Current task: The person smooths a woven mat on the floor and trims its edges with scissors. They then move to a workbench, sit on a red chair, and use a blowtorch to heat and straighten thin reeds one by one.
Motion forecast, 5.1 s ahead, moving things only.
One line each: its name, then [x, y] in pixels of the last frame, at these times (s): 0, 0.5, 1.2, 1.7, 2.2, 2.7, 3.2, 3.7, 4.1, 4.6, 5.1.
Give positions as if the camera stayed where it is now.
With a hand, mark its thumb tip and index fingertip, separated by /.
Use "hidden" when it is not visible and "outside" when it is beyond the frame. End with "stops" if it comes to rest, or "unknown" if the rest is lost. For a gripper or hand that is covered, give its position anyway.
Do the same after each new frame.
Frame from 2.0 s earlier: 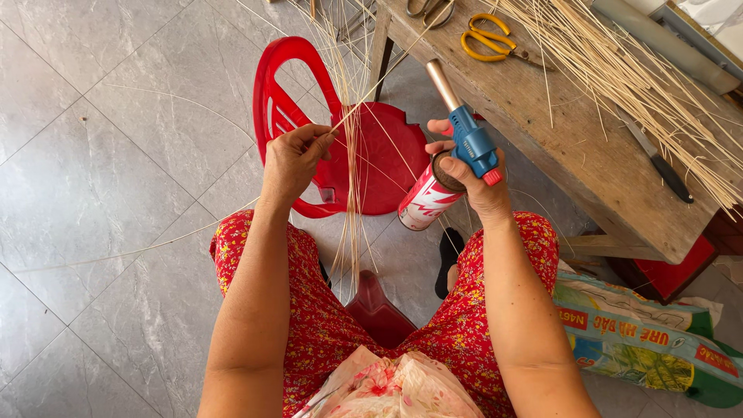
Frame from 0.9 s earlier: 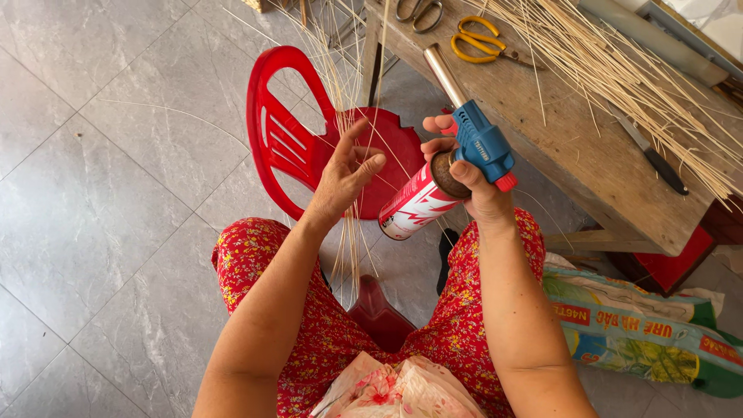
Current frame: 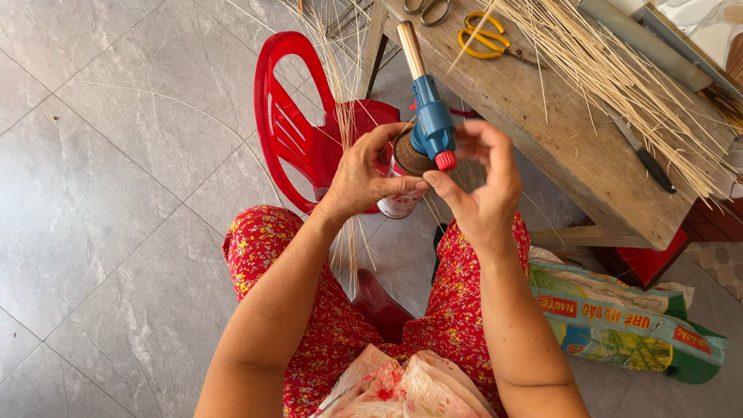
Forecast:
blue blowtorch with red and white gas canister: [416, 149] [411, 142] [409, 145] [409, 145] [412, 149] [455, 154] [435, 172] [453, 148] [497, 147] outside [478, 165]
long thin pale reed: hidden hidden hidden hidden hidden [355, 109] [355, 102] [379, 102] [448, 144] [536, 127] [400, 84]
left hand: [427, 191]/[412, 127] [421, 184]/[403, 122] [420, 184]/[403, 122] [421, 186]/[404, 121] [424, 190]/[404, 127] [358, 128]/[367, 123] [347, 119]/[363, 118] [368, 137]/[378, 140] [404, 170]/[409, 161] [382, 158]/[384, 150] [352, 116]/[350, 117]
right hand: [423, 172]/[466, 126] [428, 155]/[453, 145] [428, 152]/[449, 152] [429, 155]/[453, 149] [410, 162]/[426, 105] [459, 146]/[456, 115] [432, 160]/[427, 148] [462, 132]/[451, 100] [517, 135]/[507, 95] outside [486, 146]/[480, 122]

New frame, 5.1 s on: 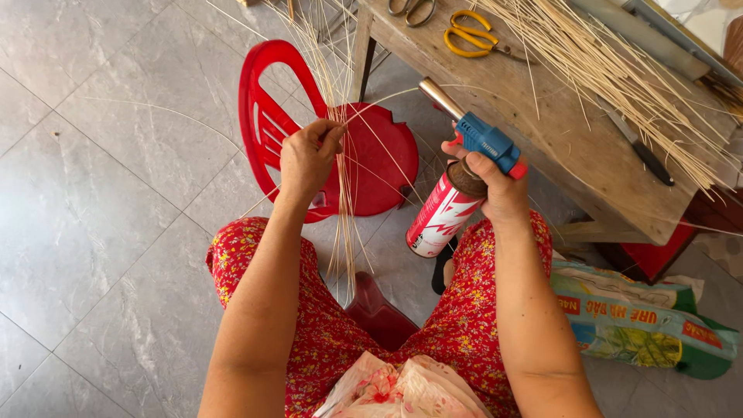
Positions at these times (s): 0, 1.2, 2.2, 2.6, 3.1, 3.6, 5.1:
blue blowtorch with red and white gas canister: [467, 175] [456, 166] [459, 143] [469, 140] [476, 144] [447, 177] [443, 150]
long thin pale reed: [389, 96] [415, 77] [435, 121] [441, 122] [407, 94] [409, 72] [424, 126]
left hand: [342, 129]/[341, 129] [340, 135]/[340, 135] [350, 163]/[352, 157] [364, 178]/[364, 169] [348, 164]/[358, 170] [340, 149]/[348, 153] [349, 174]/[355, 172]
right hand: [474, 157]/[469, 132] [457, 144]/[456, 128] [460, 124]/[457, 105] [479, 120]/[469, 97] [485, 125]/[480, 103] [443, 161]/[439, 144] [444, 130]/[439, 111]

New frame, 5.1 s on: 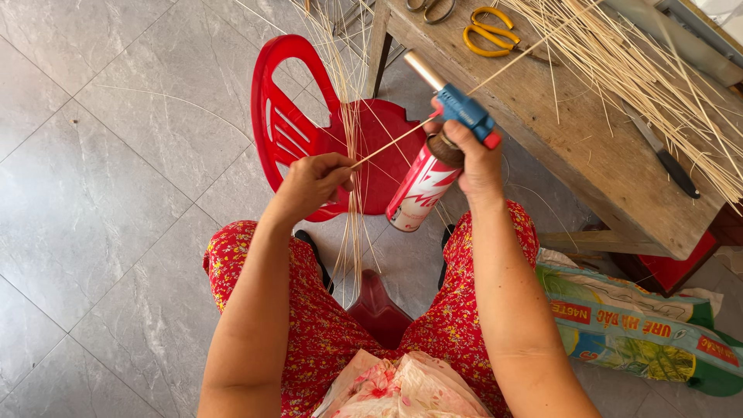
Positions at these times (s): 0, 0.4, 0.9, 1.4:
blue blowtorch with red and white gas canister: [447, 146] [447, 153] [436, 173] [426, 181]
long thin pale reed: [427, 121] [403, 90] [395, 70] [401, 60]
left hand: [349, 170]/[356, 168] [330, 149]/[334, 151] [325, 136]/[329, 138] [324, 137]/[327, 137]
right hand: [448, 126]/[444, 105] [449, 132]/[445, 111] [433, 155]/[430, 136] [423, 162]/[416, 141]

